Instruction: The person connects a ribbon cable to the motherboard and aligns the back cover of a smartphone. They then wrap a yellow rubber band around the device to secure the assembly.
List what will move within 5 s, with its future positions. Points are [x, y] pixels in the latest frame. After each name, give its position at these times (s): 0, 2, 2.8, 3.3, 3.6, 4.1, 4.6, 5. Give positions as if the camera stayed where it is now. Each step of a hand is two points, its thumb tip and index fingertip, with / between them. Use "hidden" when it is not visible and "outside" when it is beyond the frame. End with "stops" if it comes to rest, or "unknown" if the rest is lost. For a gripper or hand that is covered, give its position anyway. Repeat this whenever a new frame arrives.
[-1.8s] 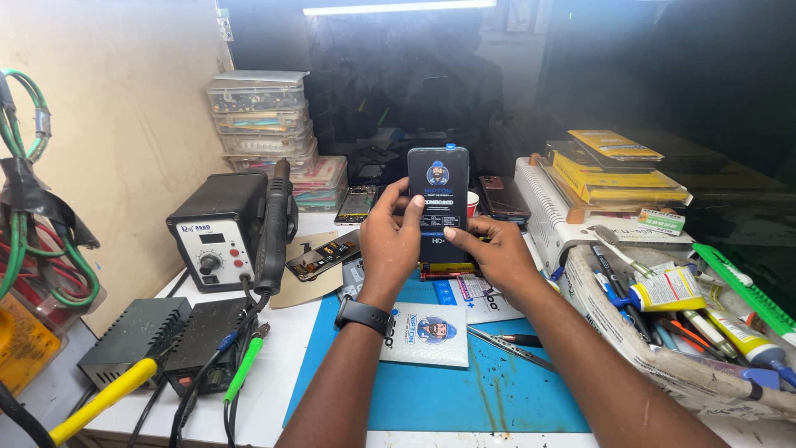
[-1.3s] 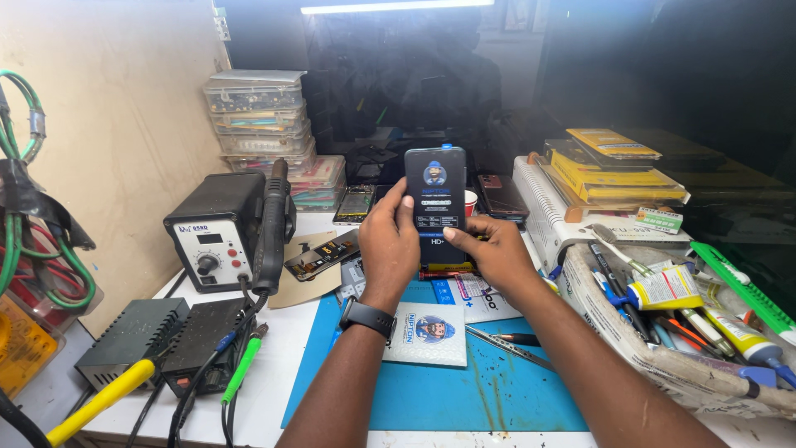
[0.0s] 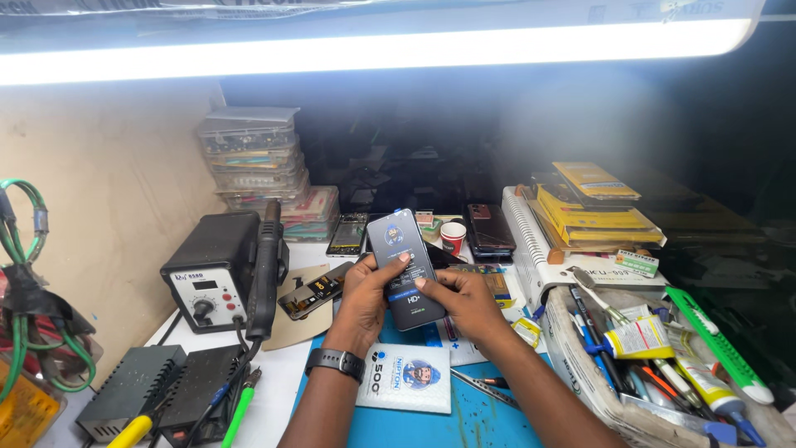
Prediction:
light blue smartphone with open back: [405, 269] [401, 278] [391, 270] [391, 271] [414, 281] [389, 266] [393, 267] [440, 296]
green rubber band: hidden hidden [456, 343] [453, 328] [457, 276] [459, 302] [467, 295] [473, 288]
left hand: [405, 256]/[407, 255] [403, 266]/[406, 260] [390, 257]/[392, 251] [387, 250]/[394, 251] [412, 261]/[423, 260] [382, 248]/[389, 248] [388, 249]/[393, 249] [441, 272]/[452, 270]
right hand: [415, 282]/[410, 285] [718, 382]/[743, 372] [470, 315]/[475, 304] [472, 327]/[480, 320] [463, 281]/[471, 289] [458, 326]/[464, 319] [462, 339]/[469, 332] [472, 286]/[474, 289]

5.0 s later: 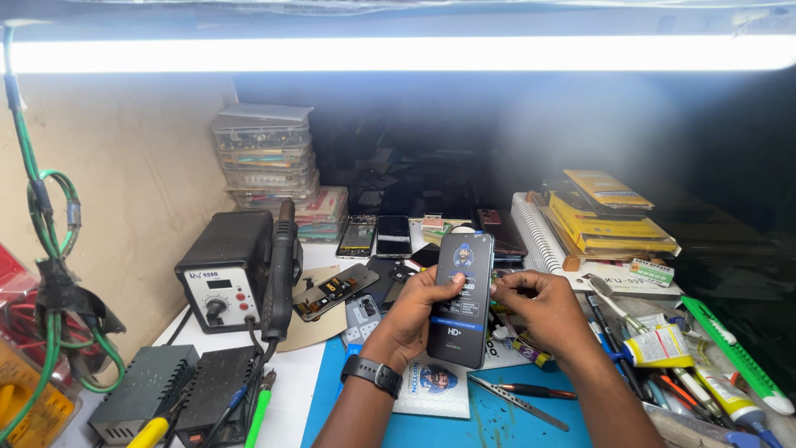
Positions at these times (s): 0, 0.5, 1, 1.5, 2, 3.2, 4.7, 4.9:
light blue smartphone with open back: [461, 299] [427, 276] [438, 305] [461, 301] [443, 285] [449, 239] [405, 279] [415, 273]
green rubber band: [493, 292] [500, 255] [517, 261] [494, 283] [468, 288] [452, 243] [410, 279] [415, 281]
left hand: [464, 275]/[473, 273] [419, 252]/[434, 258] [442, 281]/[449, 279] [462, 318]/[452, 296] [449, 268]/[450, 256] [381, 249]/[431, 276] [388, 244]/[412, 247] [406, 245]/[425, 248]
right hand: [492, 290]/[493, 293] [622, 233]/[609, 244] [499, 306]/[496, 218] [460, 342]/[465, 249] [455, 279]/[452, 273] [487, 266]/[480, 259] [450, 305]/[452, 295] [443, 316]/[445, 306]

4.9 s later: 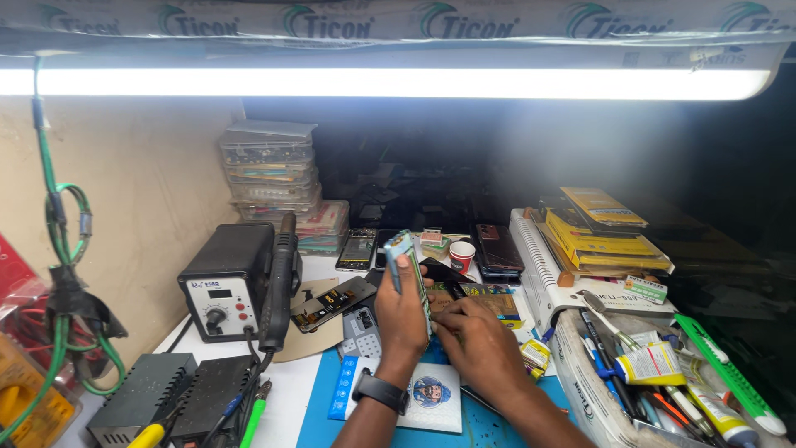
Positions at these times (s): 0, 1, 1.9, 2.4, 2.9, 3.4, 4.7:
light blue smartphone with open back: [412, 285] [324, 270] [452, 308] [458, 294] [475, 299] [465, 294] [401, 298]
green rubber band: [412, 293] [452, 312] [484, 332] [485, 302] [487, 271] [474, 275] [401, 296]
left hand: [402, 258]/[421, 261] [254, 275]/[302, 225] [474, 304]/[481, 297] [477, 305]/[465, 251] [481, 332]/[464, 248] [466, 304]/[460, 252] [350, 268]/[402, 251]
right hand: [438, 328]/[440, 318] [680, 364]/[589, 370] [503, 246]/[466, 302] [487, 254]/[477, 268] [510, 195]/[481, 272] [483, 226]/[473, 243] [438, 350]/[439, 351]

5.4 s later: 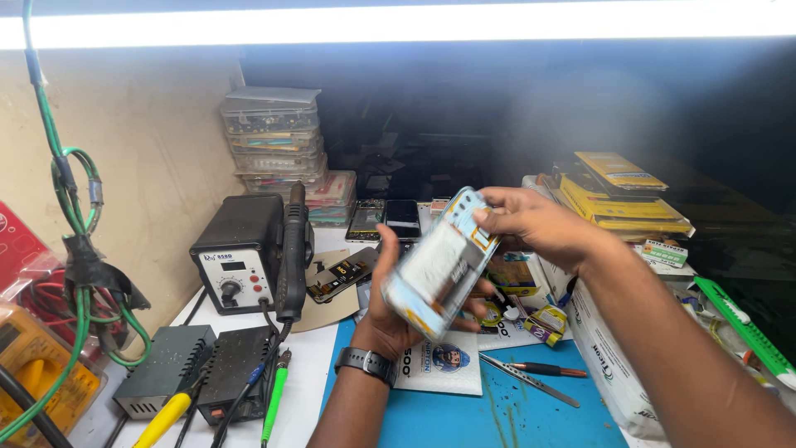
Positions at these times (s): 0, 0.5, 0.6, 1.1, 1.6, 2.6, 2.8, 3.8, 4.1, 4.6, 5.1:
light blue smartphone with open back: [442, 264] [411, 271] [397, 267] [410, 271] [437, 283] [485, 359] [495, 360] [430, 322] [439, 321] [450, 313] [425, 262]
yellow rubber band: hidden [483, 312] [483, 312] [488, 290] [493, 269] [577, 269] [570, 305] [452, 327] [459, 322] [466, 314] [447, 264]
left hand: [376, 229]/[476, 240] [415, 237]/[436, 238] [399, 233]/[417, 233] [421, 240]/[436, 243] [451, 251]/[472, 259] [469, 316]/[538, 333] [526, 400]/[486, 288] [390, 270]/[443, 277] [389, 273]/[448, 284] [419, 287]/[460, 264] [358, 233]/[426, 210]
right hand: [472, 217]/[459, 219] [488, 287]/[482, 275] [503, 316]/[497, 310] [501, 321]/[502, 318] [504, 262]/[514, 264] [568, 329]/[552, 200] [588, 424]/[525, 256] [495, 366]/[479, 340] [499, 376]/[486, 345] [487, 367]/[488, 343] [554, 336]/[510, 319]

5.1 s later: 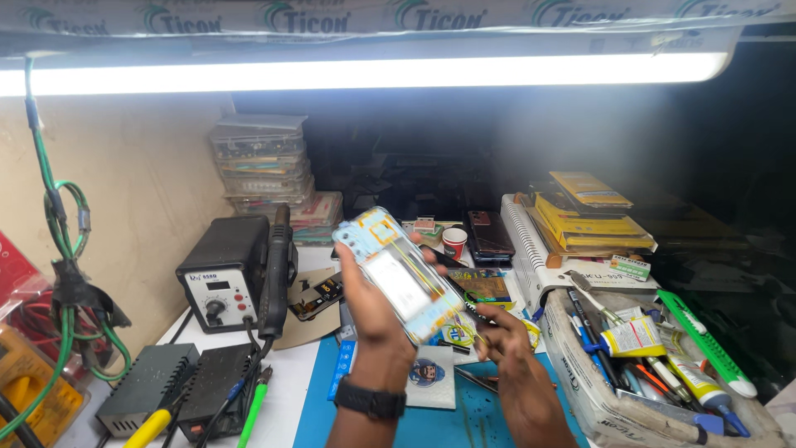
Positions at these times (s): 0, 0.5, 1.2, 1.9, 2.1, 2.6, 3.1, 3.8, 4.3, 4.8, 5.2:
light blue smartphone with open back: [398, 275] [337, 261] [393, 279] [466, 343] [466, 335] [492, 347] [508, 345] [462, 343] [433, 332] [412, 293] [388, 283]
yellow rubber band: [420, 276] [448, 310] [447, 336] [496, 369] [489, 330] [526, 317] [523, 325] [478, 329] [448, 325] [427, 287] [394, 280]
left hand: [336, 249]/[399, 227] [266, 267]/[307, 211] [406, 267]/[399, 215] [485, 361]/[491, 337] [482, 359]/[490, 310] [493, 368]/[487, 269] [500, 372]/[493, 269] [426, 294]/[486, 307] [368, 297]/[444, 286] [354, 262]/[416, 244] [335, 262]/[383, 255]
right hand: [523, 344]/[485, 328] [610, 378]/[602, 389] [592, 304]/[461, 344] [515, 281]/[474, 354] [507, 291]/[489, 324] [559, 256]/[516, 305] [597, 247]/[524, 316] [562, 332]/[525, 317] outside/[530, 414] [518, 349]/[522, 329] [422, 327]/[416, 270]

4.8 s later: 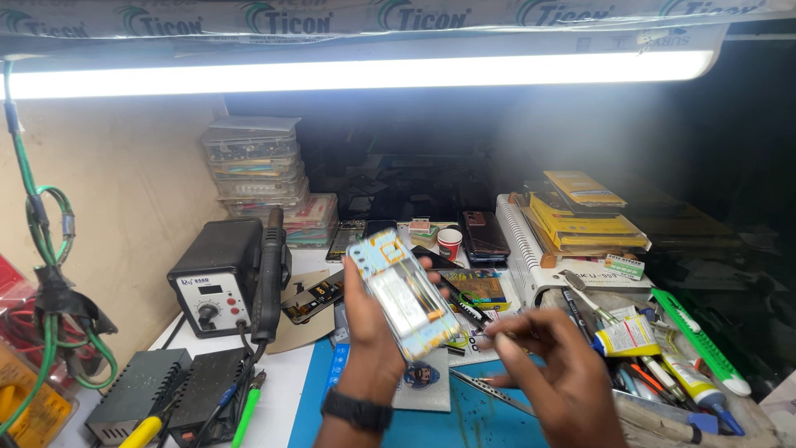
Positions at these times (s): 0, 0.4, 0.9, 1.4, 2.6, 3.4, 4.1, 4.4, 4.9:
light blue smartphone with open back: [403, 294] [379, 284] [398, 274] [403, 260] [470, 248] [503, 242] [518, 237] stops
green rubber band: hidden hidden hidden hidden [466, 248] [499, 241] [514, 236] stops
yellow rubber band: [418, 287] [385, 281] hidden hidden [470, 252] [503, 245] [516, 240] stops
white and blue screen packet: [417, 380] [417, 380] [417, 380] [417, 380] [417, 380] [392, 332] stops
left hand: [343, 263]/[406, 244] [326, 263]/[375, 256] [362, 247]/[390, 261] [378, 238]/[404, 242] [407, 284]/[401, 263] [462, 406]/[403, 340] outside/[444, 401] outside/[444, 427] outside
right hand: [508, 348]/[513, 328] [412, 328]/[406, 270] [416, 302]/[419, 280] [426, 290]/[434, 268] [506, 243]/[450, 242] [544, 244]/[481, 241] [561, 243]/[496, 231] [563, 245]/[499, 232] [568, 245]/[499, 231]

